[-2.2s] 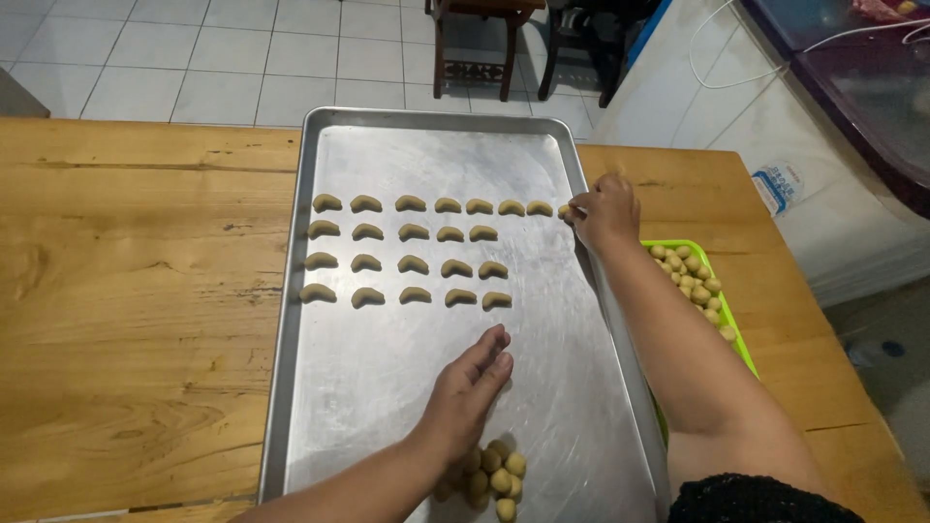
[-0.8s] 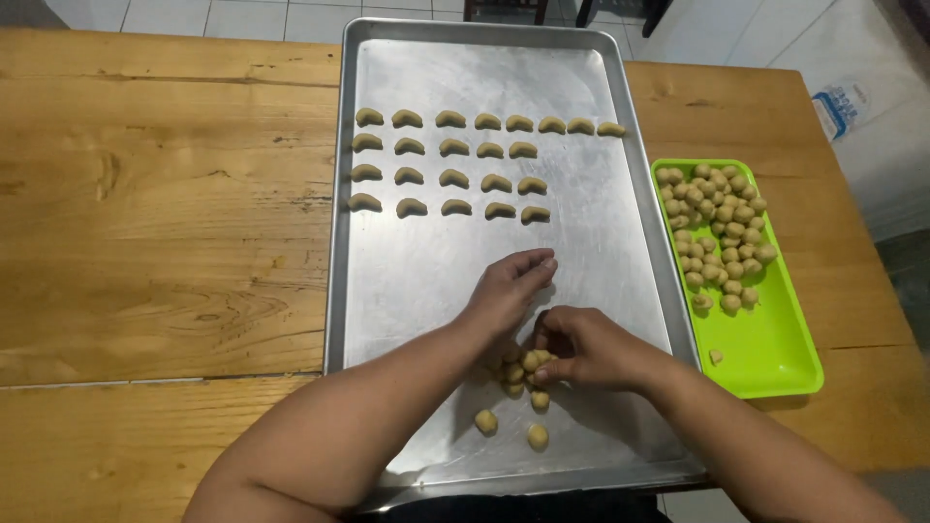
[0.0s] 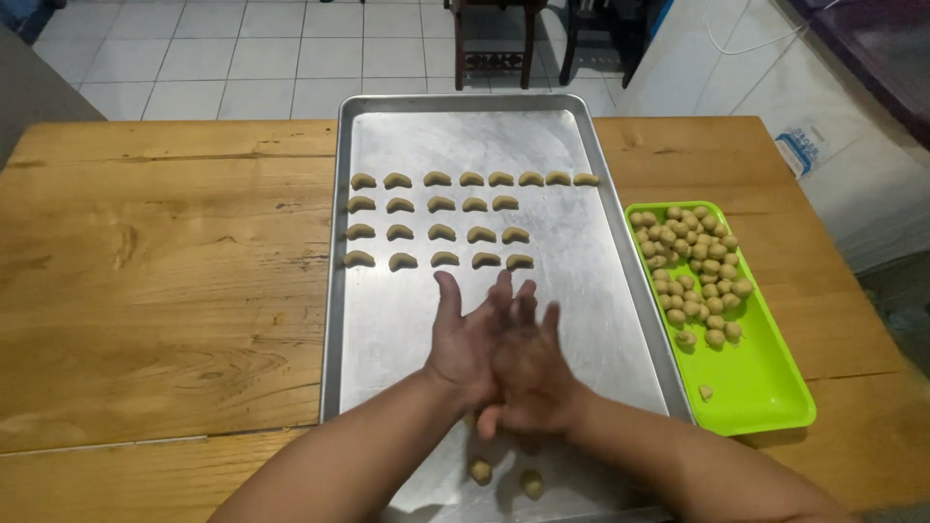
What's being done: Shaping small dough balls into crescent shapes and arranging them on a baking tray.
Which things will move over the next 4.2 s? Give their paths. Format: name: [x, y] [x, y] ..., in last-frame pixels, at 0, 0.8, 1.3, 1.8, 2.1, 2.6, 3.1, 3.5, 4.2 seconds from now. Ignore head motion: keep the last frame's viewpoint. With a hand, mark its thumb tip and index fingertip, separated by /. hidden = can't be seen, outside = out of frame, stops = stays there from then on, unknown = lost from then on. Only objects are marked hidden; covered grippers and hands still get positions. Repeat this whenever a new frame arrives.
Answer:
left hand: [433, 274]/[508, 282] [465, 444]/[506, 301] [458, 283]/[533, 276] [461, 283]/[555, 287] [466, 286]/[549, 309] [479, 286]/[563, 301] [459, 284]/[549, 283] [461, 284]/[540, 287] [462, 278]/[544, 275]
right hand: [482, 435]/[491, 306] [505, 345]/[545, 264] [509, 349]/[565, 241] [483, 443]/[508, 306] [483, 455]/[507, 316] [496, 329]/[550, 259] [493, 416]/[528, 286] [506, 376]/[548, 263] [498, 356]/[552, 252]

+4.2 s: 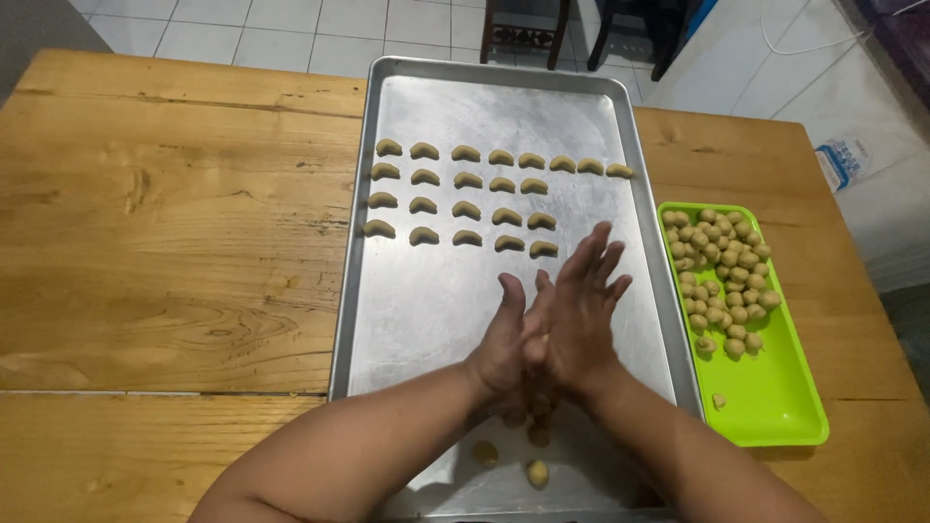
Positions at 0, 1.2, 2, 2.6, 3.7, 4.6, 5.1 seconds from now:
small dough piece: hidden [536, 344] [563, 312] [582, 291] [625, 192] stops
left hand: [499, 261]/[576, 266] [472, 260]/[566, 278] [548, 287]/[556, 263] [526, 264]/[515, 246] [536, 278]/[527, 259] [536, 274]/[570, 292] [486, 251]/[560, 261]
right hand: [522, 346]/[588, 243] [593, 315]/[612, 221] [550, 344]/[541, 337] [585, 295]/[590, 282] [641, 191]/[649, 178] [523, 347]/[526, 335] [538, 342]/[573, 233]

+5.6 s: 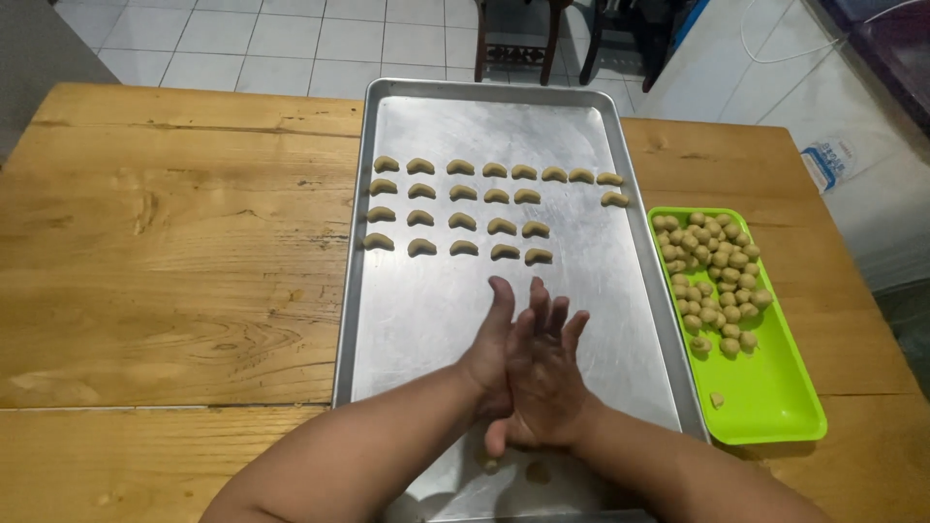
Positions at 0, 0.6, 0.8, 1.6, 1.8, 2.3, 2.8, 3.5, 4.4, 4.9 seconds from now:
left hand: [487, 276]/[562, 288] [492, 274]/[570, 265] [490, 295]/[547, 293] [485, 269]/[573, 286] [488, 274]/[596, 290] [475, 267]/[577, 259] [491, 281]/[570, 285] [499, 262]/[562, 263] [488, 274]/[556, 260] [462, 267]/[547, 272]
right hand: [490, 460]/[527, 312] [489, 450]/[532, 305] [531, 290]/[593, 240] [494, 445]/[535, 304] [498, 339]/[576, 253] [506, 400]/[549, 274] [510, 378]/[574, 257] [517, 372]/[568, 254] [535, 344]/[579, 242] [539, 361]/[559, 285]

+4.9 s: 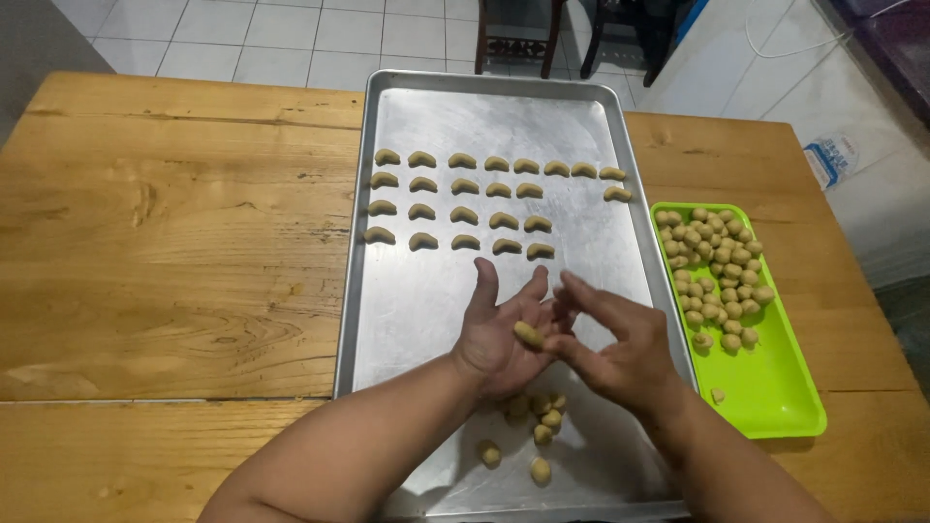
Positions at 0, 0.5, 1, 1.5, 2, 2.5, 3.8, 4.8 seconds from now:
small dough piece: [529, 334] [568, 264] [591, 221] [607, 192] [584, 186] [591, 191] stops
left hand: [466, 259]/[551, 265] [572, 308]/[554, 251] [559, 299]/[544, 271] [565, 298]/[529, 270] [561, 305]/[532, 266] [564, 301]/[537, 269] [481, 252]/[587, 262] [508, 247]/[579, 264]
right hand: [542, 354]/[563, 278] [552, 359]/[549, 351] [559, 362]/[551, 360] [608, 205]/[609, 189] [583, 194]/[585, 188] [601, 222]/[605, 204] [520, 298]/[574, 229] [499, 373]/[571, 251]

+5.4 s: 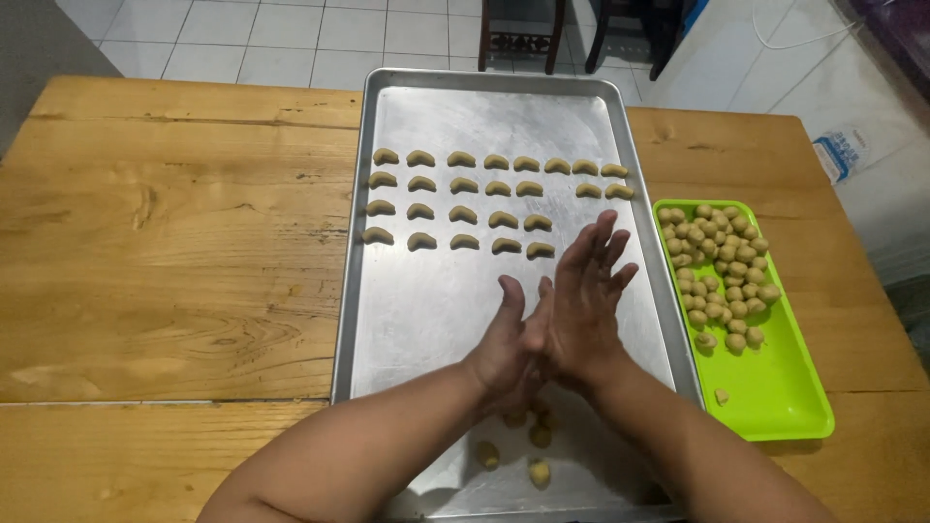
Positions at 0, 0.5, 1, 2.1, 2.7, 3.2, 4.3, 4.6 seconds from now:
left hand: [496, 265]/[561, 269] [478, 259]/[562, 261] [487, 261]/[596, 270] [494, 282]/[560, 230] [481, 254]/[558, 242] [474, 247]/[570, 245] [526, 275]/[533, 255] [520, 278]/[521, 258]
right hand: [534, 287]/[587, 229] [488, 421]/[527, 286] [517, 305]/[582, 230] [495, 423]/[529, 274] [509, 383]/[544, 264] [510, 347]/[558, 235] [532, 332]/[528, 336] [533, 332]/[524, 326]

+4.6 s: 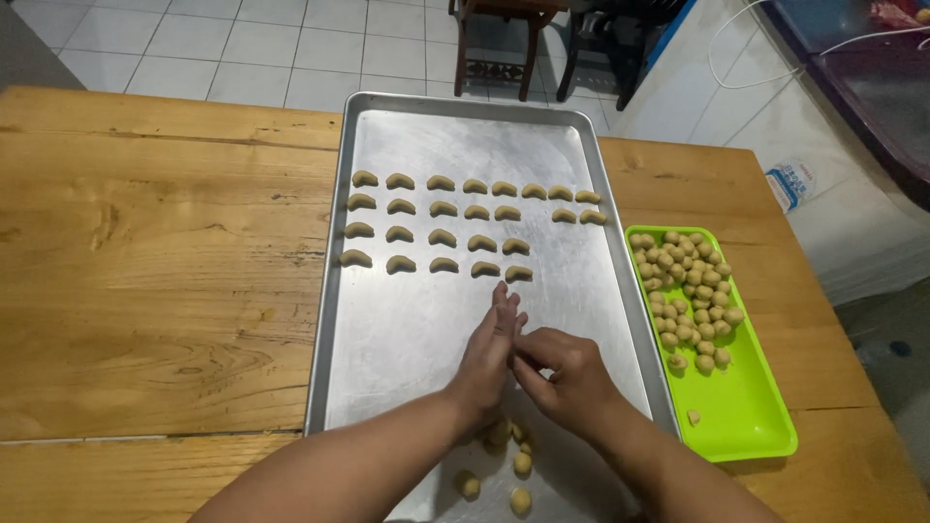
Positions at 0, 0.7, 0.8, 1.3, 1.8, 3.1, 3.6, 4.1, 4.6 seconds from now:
left hand: [504, 304]/[503, 284] [521, 303]/[499, 290] [519, 302]/[498, 289] [529, 312]/[501, 290] [527, 305]/[521, 297] [466, 291]/[523, 313] [483, 283]/[553, 283] [456, 298]/[536, 294] [468, 284]/[540, 288]
right hand: [516, 358]/[506, 352] [544, 217]/[544, 204] [539, 221]/[541, 208] [548, 227]/[552, 198] [513, 413]/[507, 387] [480, 464]/[509, 329] [475, 424]/[540, 288] [503, 370]/[565, 260] [464, 468]/[514, 315]

